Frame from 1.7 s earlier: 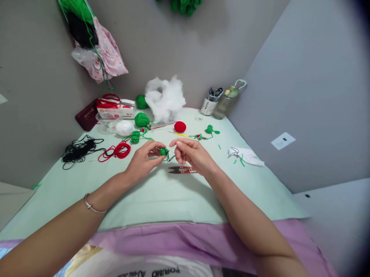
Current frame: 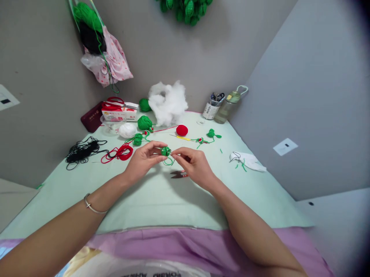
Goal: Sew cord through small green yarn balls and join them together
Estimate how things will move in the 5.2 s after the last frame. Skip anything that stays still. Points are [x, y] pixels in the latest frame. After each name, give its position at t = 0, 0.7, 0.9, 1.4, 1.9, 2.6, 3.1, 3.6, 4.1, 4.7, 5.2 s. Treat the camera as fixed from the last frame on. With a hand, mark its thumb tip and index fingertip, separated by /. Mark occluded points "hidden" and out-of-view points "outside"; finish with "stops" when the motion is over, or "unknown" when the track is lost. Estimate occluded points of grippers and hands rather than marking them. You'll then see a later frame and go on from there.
small green yarn ball: [166, 152] [166, 152] [166, 153] [166, 155] [168, 162] [169, 156] [166, 152] [166, 154] [168, 154] [168, 155] [166, 160]
needle threaded with black cord: [172, 156] [171, 158] [171, 159] [170, 158] [177, 155] [189, 150] [176, 163] [176, 163] [176, 164] [176, 166] [166, 172]
left hand: [168, 157]/[166, 147] [168, 158]/[166, 148] [168, 159]/[166, 150] [169, 160]/[166, 152] [170, 166]/[172, 161] [170, 160]/[171, 153] [168, 157]/[167, 149] [168, 158]/[168, 150] [169, 158]/[169, 150] [170, 160]/[169, 152] [170, 164]/[169, 160]
right hand: [173, 156]/[171, 159] [171, 155]/[172, 160] [171, 156]/[173, 160] [172, 160]/[171, 157] [173, 155]/[173, 158] [199, 135]/[198, 137] [180, 154]/[176, 158] [181, 156]/[178, 161] [179, 156]/[174, 159] [174, 156]/[173, 158] [172, 159]/[169, 163]

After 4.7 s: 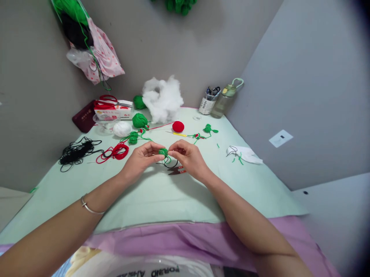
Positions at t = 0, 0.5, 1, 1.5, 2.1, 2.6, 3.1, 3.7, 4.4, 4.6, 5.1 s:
small green yarn ball: [164, 152] [162, 157] [164, 159] [164, 157] [159, 152] [159, 146] [157, 146] [161, 151] [155, 143] stops
needle threaded with black cord: [172, 163] [162, 170] [185, 152] [187, 144] [174, 149] [154, 185] [165, 165] [166, 163] [160, 158] stops
left hand: [166, 157]/[164, 149] [167, 161]/[165, 157] [168, 163]/[166, 158] [166, 162]/[170, 153] [164, 157]/[159, 149] [160, 150]/[158, 141] [160, 151]/[155, 141] [163, 156]/[160, 144] [157, 146]/[153, 140] [157, 146]/[154, 139] [158, 148]/[156, 140]
right hand: [169, 153]/[169, 155] [168, 156]/[166, 161] [191, 130]/[193, 136] [206, 124]/[205, 125] [187, 151]/[186, 155] [154, 236]/[152, 237] [164, 157]/[166, 160] [165, 155]/[167, 157] [162, 155]/[162, 156] stops

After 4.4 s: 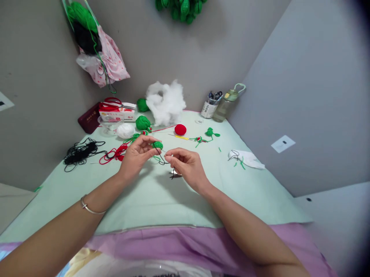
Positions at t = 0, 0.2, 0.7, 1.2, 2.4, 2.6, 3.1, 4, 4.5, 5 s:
small green yarn ball: [158, 145] [159, 145] [160, 147] [162, 150] [167, 160] [167, 163] [170, 169] [163, 150] [163, 154] [167, 163]
needle threaded with black cord: [163, 160] [162, 161] [163, 162] [163, 161] [171, 166] [174, 157] [191, 154] [169, 155] [176, 160] [190, 150]
left hand: [161, 149]/[156, 142] [160, 148]/[158, 142] [161, 150]/[160, 143] [162, 152]/[161, 147] [169, 163]/[169, 158] [171, 167]/[170, 162] [171, 174]/[176, 169] [163, 153]/[164, 145] [167, 158]/[166, 152] [171, 166]/[171, 160]
right hand: [165, 157]/[165, 159] [166, 156]/[164, 158] [166, 157]/[164, 159] [168, 158]/[165, 159] [171, 155]/[170, 158] [178, 146]/[178, 150] [204, 127]/[205, 136] [174, 157]/[172, 161] [182, 146]/[182, 150] [210, 129]/[209, 133]

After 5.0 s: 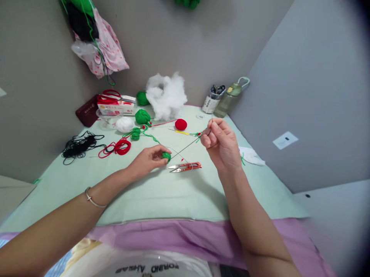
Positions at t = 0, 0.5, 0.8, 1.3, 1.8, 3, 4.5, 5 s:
small green yarn ball: [166, 157] [164, 146] stops
needle threaded with black cord: [191, 144] [172, 153] [169, 155] [170, 156] [168, 155] [166, 156] [172, 148] [172, 149]
left hand: [171, 161]/[171, 154] [164, 144]/[168, 141] [163, 144]/[168, 141] [164, 145]/[169, 143] [163, 144]/[167, 141] [166, 149]/[166, 143] stops
right hand: [213, 122]/[211, 127] [174, 149]/[175, 154] [172, 153]/[172, 158] [171, 152]/[171, 156] [171, 154]/[171, 159] [167, 150]/[172, 151] [178, 147]/[174, 151] [178, 148]/[174, 153]

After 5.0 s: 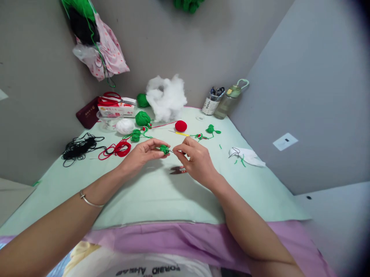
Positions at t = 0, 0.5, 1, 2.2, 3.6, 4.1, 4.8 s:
small green yarn ball: [164, 149] [164, 150] [164, 151] [165, 151] [167, 154] [166, 152] [160, 142]
needle threaded with black cord: [172, 151] [172, 152] [172, 153] [170, 153] [182, 148] [169, 163] [167, 148]
left hand: [165, 153]/[167, 146] [166, 154]/[167, 147] [167, 154]/[168, 147] [169, 157]/[166, 149] [168, 159]/[175, 149] [168, 158]/[169, 150] [161, 146]/[161, 138]
right hand: [177, 150]/[174, 155] [177, 150]/[174, 155] [178, 151]/[174, 156] [172, 151]/[171, 153] [193, 137]/[193, 142] [176, 162]/[174, 164] [171, 151]/[171, 154]

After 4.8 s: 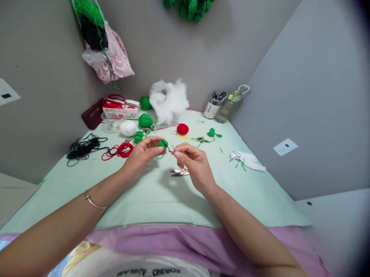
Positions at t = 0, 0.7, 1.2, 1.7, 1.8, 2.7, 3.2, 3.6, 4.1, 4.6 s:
small green yarn ball: [163, 145] [164, 147] [166, 148] [164, 148] [165, 148] [165, 152] [167, 154] [170, 157] [170, 156] [171, 161]
needle threaded with black cord: [171, 151] [168, 153] [169, 154] [169, 153] [168, 153] [169, 156] [172, 161] [172, 164] [172, 160] [178, 156]
left hand: [164, 148]/[164, 141] [167, 151]/[165, 143] [168, 152]/[165, 146] [167, 152]/[163, 145] [167, 152]/[163, 146] [167, 149]/[166, 147] [172, 158]/[172, 151] [174, 159]/[170, 156] [173, 158]/[169, 156] [176, 162]/[173, 159]
right hand: [174, 153]/[175, 156] [170, 156]/[170, 160] [170, 155]/[169, 158] [170, 156]/[167, 158] [170, 156]/[168, 158] [168, 157]/[172, 155] [172, 153]/[172, 155] [175, 151]/[176, 154] [172, 153]/[173, 156] [180, 144]/[182, 148]

